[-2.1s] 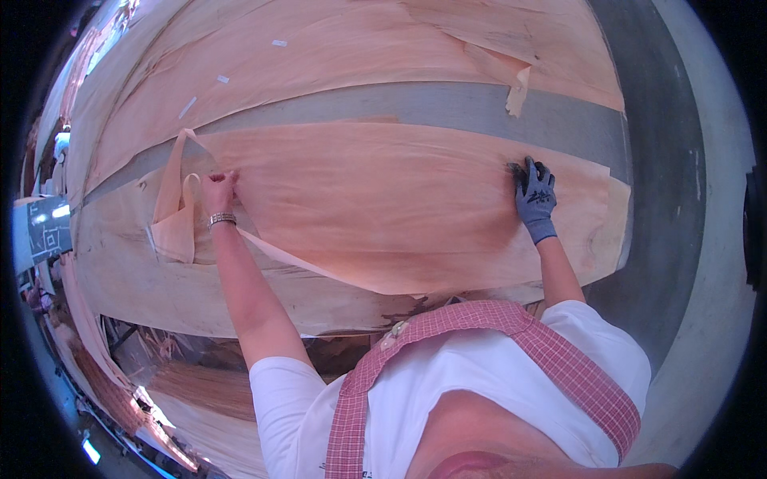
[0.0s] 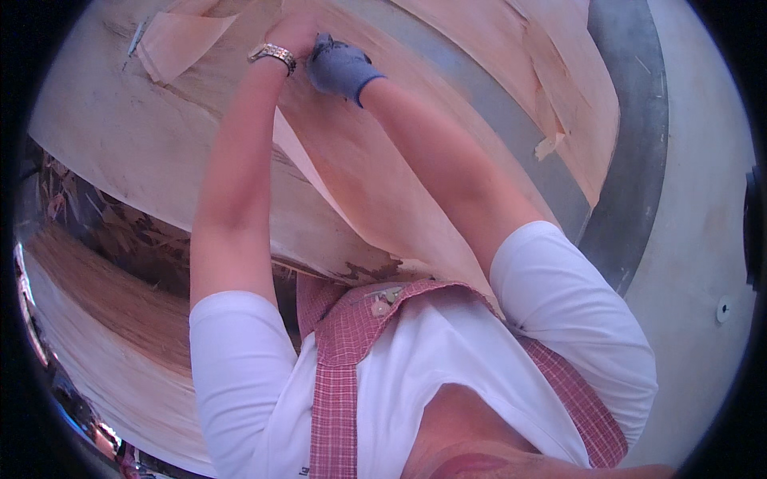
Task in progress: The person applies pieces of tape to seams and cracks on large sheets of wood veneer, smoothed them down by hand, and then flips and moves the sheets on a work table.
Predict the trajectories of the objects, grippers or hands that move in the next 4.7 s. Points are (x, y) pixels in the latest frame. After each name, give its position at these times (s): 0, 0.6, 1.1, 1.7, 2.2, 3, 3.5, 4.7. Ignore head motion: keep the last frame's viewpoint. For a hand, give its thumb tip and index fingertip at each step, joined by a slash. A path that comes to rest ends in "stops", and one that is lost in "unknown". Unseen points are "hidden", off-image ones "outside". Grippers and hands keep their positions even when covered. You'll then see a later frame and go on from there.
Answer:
large pink veneer sheet: (389, 168) (447, 196) stops
black utility knife: (316, 50) (314, 100) (351, 182) (370, 207) (400, 253) (439, 260) (456, 263) (557, 226)
left hand: (306, 29)/(312, 20) (300, 109)/(305, 77) (311, 117)/(327, 85) (363, 143)/(364, 116) (362, 139)/(365, 113) (349, 137)/(352, 110) (352, 141)/(357, 114) (416, 214)/(424, 188)
right hand: (316, 62)/(324, 54) (318, 119)/(326, 94) (353, 201)/(360, 182) (379, 229)/(375, 211) (409, 268)/(411, 254) (444, 264)/(444, 256) (464, 269)/(460, 261) (560, 232)/(557, 223)

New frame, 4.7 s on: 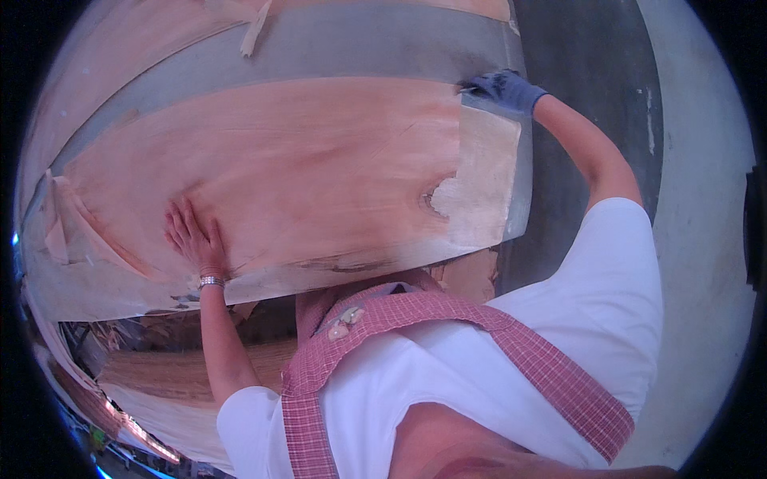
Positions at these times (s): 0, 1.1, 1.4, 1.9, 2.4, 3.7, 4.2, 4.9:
large pink veneer sheet: (282, 174) (282, 174) (282, 174) (244, 179) (267, 164) (213, 172) (192, 181) (231, 156)
triangular pink veneer offcut: hidden (386, 185) (392, 189) (380, 147) (409, 220) (505, 196) stops
black utility knife: (471, 87) (407, 172) (403, 177) (438, 127) (442, 200) (262, 169) (252, 197) (429, 197)
left hand: (210, 214)/(183, 196) (335, 266)/(337, 245) (366, 268)/(370, 237) (359, 270)/(365, 238) (361, 263)/(362, 238) (371, 260)/(372, 231) (371, 262)/(373, 232) (369, 268)/(373, 237)
right hand: (480, 93)/(470, 84) (406, 183)/(406, 165) (400, 188)/(400, 174) (442, 147)/(437, 133) (455, 213)/(450, 198) (267, 175)/(252, 156) (254, 200)/(239, 183) (431, 197)/(427, 173)

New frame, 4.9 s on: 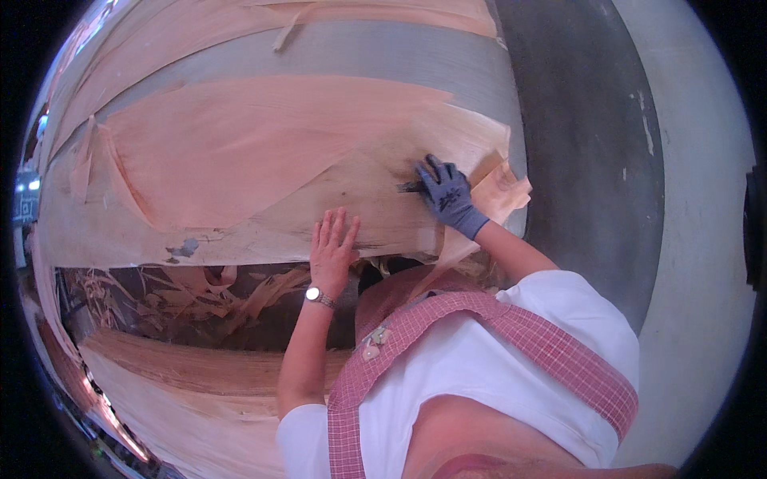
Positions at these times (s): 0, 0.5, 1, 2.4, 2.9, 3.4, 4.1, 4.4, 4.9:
long pale cracked veneer sheet: (300, 222) (301, 221) (308, 228) (327, 206) (334, 205) (344, 210) (348, 190) stops
black utility knife: (416, 187) (433, 162) (431, 166) (432, 109) (450, 161) (448, 157) (450, 156) (426, 124) (424, 96)
left hand: (353, 255)/(358, 218) (352, 256)/(357, 214) (381, 263)/(376, 218) (376, 262)/(372, 216) (379, 265)/(368, 217) (443, 213)/(421, 179) (453, 202)/(433, 166) (452, 200)/(432, 165) (439, 201)/(423, 167)
right hand: (418, 188)/(413, 163) (434, 170)/(438, 144) (433, 171)/(435, 145) (430, 127)/(429, 92) (446, 169)/(440, 140) (449, 163)/(441, 137) (450, 161)/(443, 137) (424, 131)/(418, 107) (646, 241)/(647, 248)

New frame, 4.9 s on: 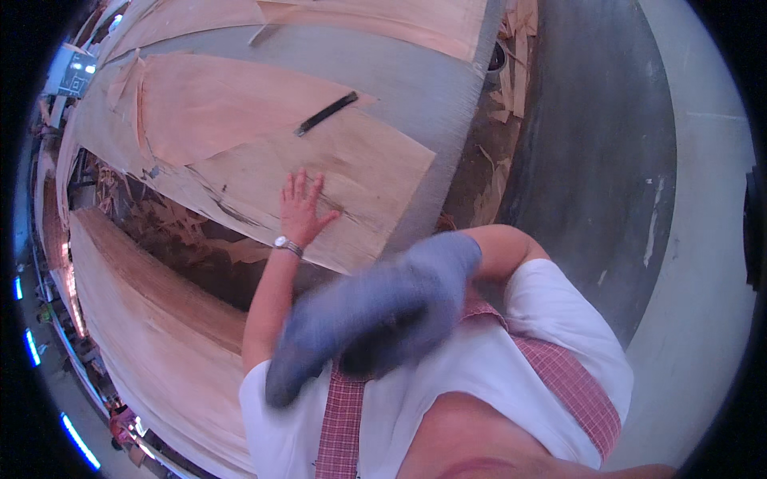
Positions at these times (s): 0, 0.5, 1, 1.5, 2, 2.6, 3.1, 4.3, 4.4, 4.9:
white tape strip: (717, 116) hidden hidden hidden (717, 186) (638, 161) (533, 102) (461, 171) (464, 177) (336, 259)
left hand: (333, 212)/(320, 173) (333, 195)/(322, 154) (371, 116)/(359, 85) unknown
right hand: (368, 360)/(294, 353) (660, 223)/(667, 202) unknown

